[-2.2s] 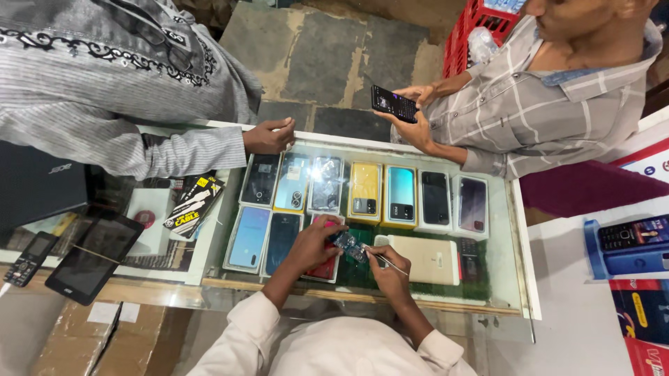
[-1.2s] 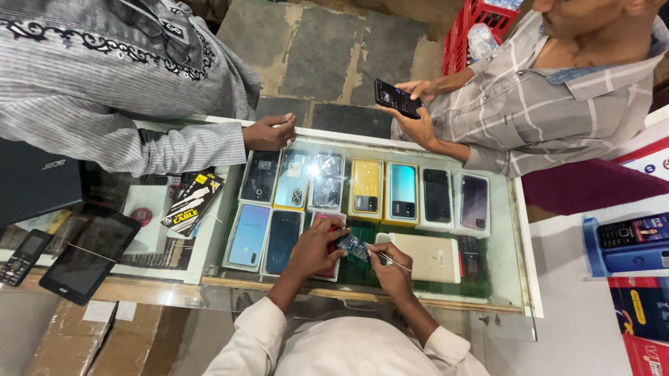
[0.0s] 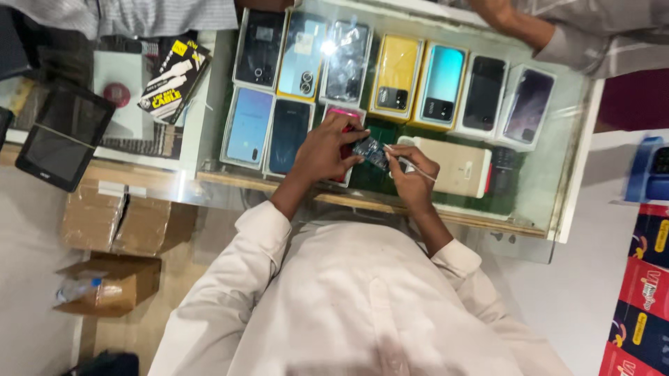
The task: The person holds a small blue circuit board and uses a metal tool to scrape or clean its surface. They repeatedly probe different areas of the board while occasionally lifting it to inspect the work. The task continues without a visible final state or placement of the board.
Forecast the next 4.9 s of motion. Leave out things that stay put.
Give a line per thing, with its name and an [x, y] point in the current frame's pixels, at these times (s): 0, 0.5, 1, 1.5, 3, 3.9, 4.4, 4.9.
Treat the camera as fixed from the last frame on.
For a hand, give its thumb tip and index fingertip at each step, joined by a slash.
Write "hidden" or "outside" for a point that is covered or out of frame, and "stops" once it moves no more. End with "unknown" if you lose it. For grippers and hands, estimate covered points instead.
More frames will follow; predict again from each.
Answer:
small blue circuit board: [372, 151] [363, 159] [357, 171] [354, 196] [320, 210] [309, 202] [309, 197] [309, 196]
thin metal tweezers: [412, 165] [398, 171] [389, 184] [380, 209] [341, 222] [330, 213] stops
left hand: [360, 162]/[365, 135] [354, 170]/[360, 147] [353, 182]/[357, 161] [350, 204]/[354, 186] [317, 218]/[320, 202] [305, 209]/[308, 194] stops
right hand: [388, 155]/[390, 150] [378, 163]/[381, 160] [371, 175]/[373, 173] [366, 200]/[367, 199] [330, 214]/[332, 214] [319, 206]/[320, 205] stops

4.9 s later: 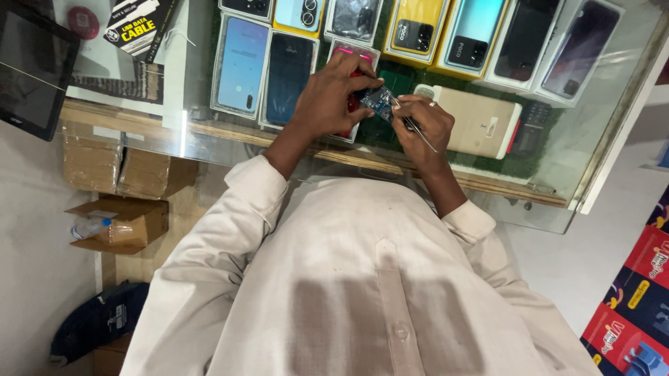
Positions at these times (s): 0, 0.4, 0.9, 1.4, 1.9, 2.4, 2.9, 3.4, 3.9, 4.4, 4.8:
small blue circuit board: [378, 101] [377, 103] [381, 103] [381, 116] [390, 116] [396, 130] [391, 146] [379, 154] [372, 162] [369, 171] [369, 176]
thin metal tweezers: [416, 127] [411, 126] [417, 127] [415, 141] [427, 144] [431, 158] [423, 173] [411, 183] [405, 189] [399, 198] [399, 203]
left hand: [370, 117]/[380, 86] [369, 118]/[378, 87] [373, 120]/[382, 88] [374, 132]/[382, 99] [381, 131]/[391, 98] [388, 146]/[397, 114] [383, 160]/[392, 130] [373, 168]/[382, 141] [365, 175]/[373, 148] [363, 185]/[370, 159] [363, 190]/[369, 164]
right hand: [394, 112]/[398, 111] [392, 113]/[396, 113] [397, 115]/[401, 116] [395, 130]/[400, 128] [405, 130]/[410, 128] [411, 144]/[416, 145] [405, 158]/[410, 160] [394, 167]/[399, 169] [385, 174]/[389, 176] [383, 183]/[386, 186] [382, 188]/[386, 193]

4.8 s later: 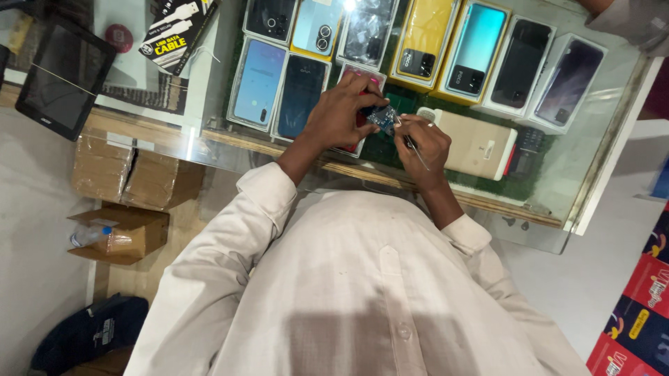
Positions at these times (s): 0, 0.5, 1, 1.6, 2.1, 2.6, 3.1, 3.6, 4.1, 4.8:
small blue circuit board: [384, 118] [385, 126] [381, 131] [380, 136] [380, 141] [379, 144] [379, 150] [377, 156] [373, 158] [373, 162]
thin metal tweezers: [413, 145] [414, 155] [410, 159] [409, 164] [410, 168] [406, 171] [406, 177] [405, 183] [401, 184] [399, 187]
left hand: [377, 133]/[385, 104] [379, 140]/[387, 113] [373, 146]/[382, 118] [374, 149]/[382, 123] [373, 154]/[381, 127] [372, 159]/[379, 132] [372, 163]/[381, 138] [370, 169]/[377, 143] [367, 171]/[373, 147] [366, 175]/[374, 150]
right hand: [396, 130]/[401, 133] [398, 138]/[401, 138] [393, 144]/[397, 146] [392, 148]/[396, 150] [392, 153]/[396, 155] [390, 156]/[393, 159] [392, 161]/[394, 163] [389, 167]/[391, 170] [386, 170]/[388, 172] [384, 173]/[387, 175]

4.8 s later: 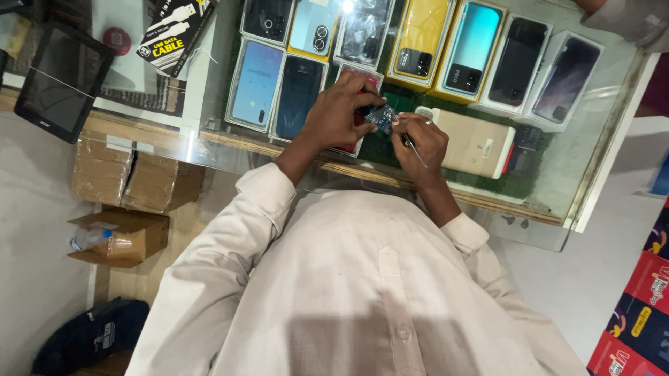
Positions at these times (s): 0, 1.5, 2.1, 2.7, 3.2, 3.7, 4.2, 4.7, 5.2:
small blue circuit board: [382, 117] [383, 126] [381, 127] [378, 129] [379, 130] [379, 132] stops
thin metal tweezers: [411, 143] [411, 152] [410, 154] [408, 156] [409, 157] [409, 158] [406, 161] stops
left hand: [375, 132]/[383, 103] [375, 141]/[383, 114] [373, 141]/[380, 113] [372, 143]/[379, 116] [371, 143]/[378, 117] [372, 147]/[379, 120] stops
right hand: [394, 129]/[398, 130] [396, 138]/[399, 139] [393, 138]/[396, 140] [393, 140]/[395, 140] [391, 142]/[394, 142] [394, 144]/[396, 146] [391, 148]/[394, 148] stops

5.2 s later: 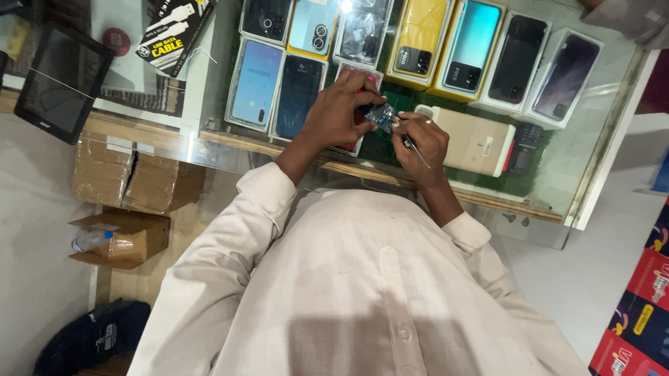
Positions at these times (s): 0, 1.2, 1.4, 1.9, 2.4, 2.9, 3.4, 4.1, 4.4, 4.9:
thin metal tweezers: [413, 143] [411, 144] [410, 144] [410, 144] [408, 145] [407, 147] [406, 147] [403, 151] stops
left hand: [375, 131]/[382, 101] [374, 132]/[381, 104] [373, 133]/[380, 105] [372, 134]/[379, 106] [373, 134]/[380, 107] [371, 136]/[378, 108] [369, 135]/[376, 107] [366, 137]/[373, 111] stops

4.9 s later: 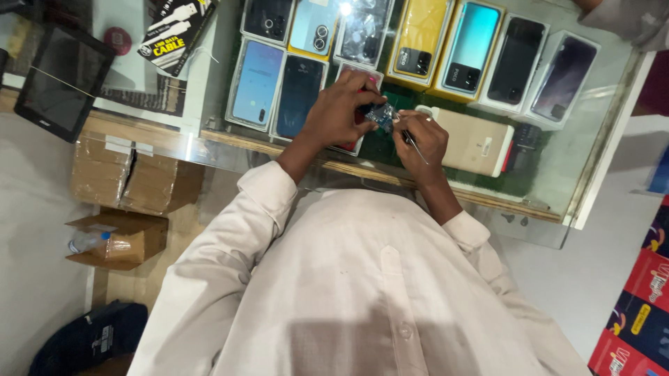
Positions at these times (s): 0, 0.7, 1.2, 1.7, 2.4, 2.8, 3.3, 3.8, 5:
small blue circuit board: [382, 115] [382, 116] [382, 117] [379, 121] [379, 123] [380, 127] [378, 131] [372, 135] [369, 139]
thin metal tweezers: [412, 140] [412, 140] [411, 142] [409, 148] [408, 148] [409, 153] [407, 157] [401, 159] [397, 163]
left hand: [375, 129]/[382, 102] [376, 131]/[383, 103] [375, 133]/[382, 105] [373, 136]/[380, 110] [372, 138]/[379, 112] [372, 141]/[379, 114] [370, 144]/[377, 119] [366, 147]/[372, 122] [363, 152]/[369, 127]
right hand: [396, 126]/[399, 127] [396, 128]/[400, 126] [395, 130]/[398, 129] [392, 133]/[396, 134] [392, 136]/[396, 136] [392, 139]/[395, 137] [390, 143]/[394, 141] [384, 147]/[388, 145] [382, 151]/[385, 151]

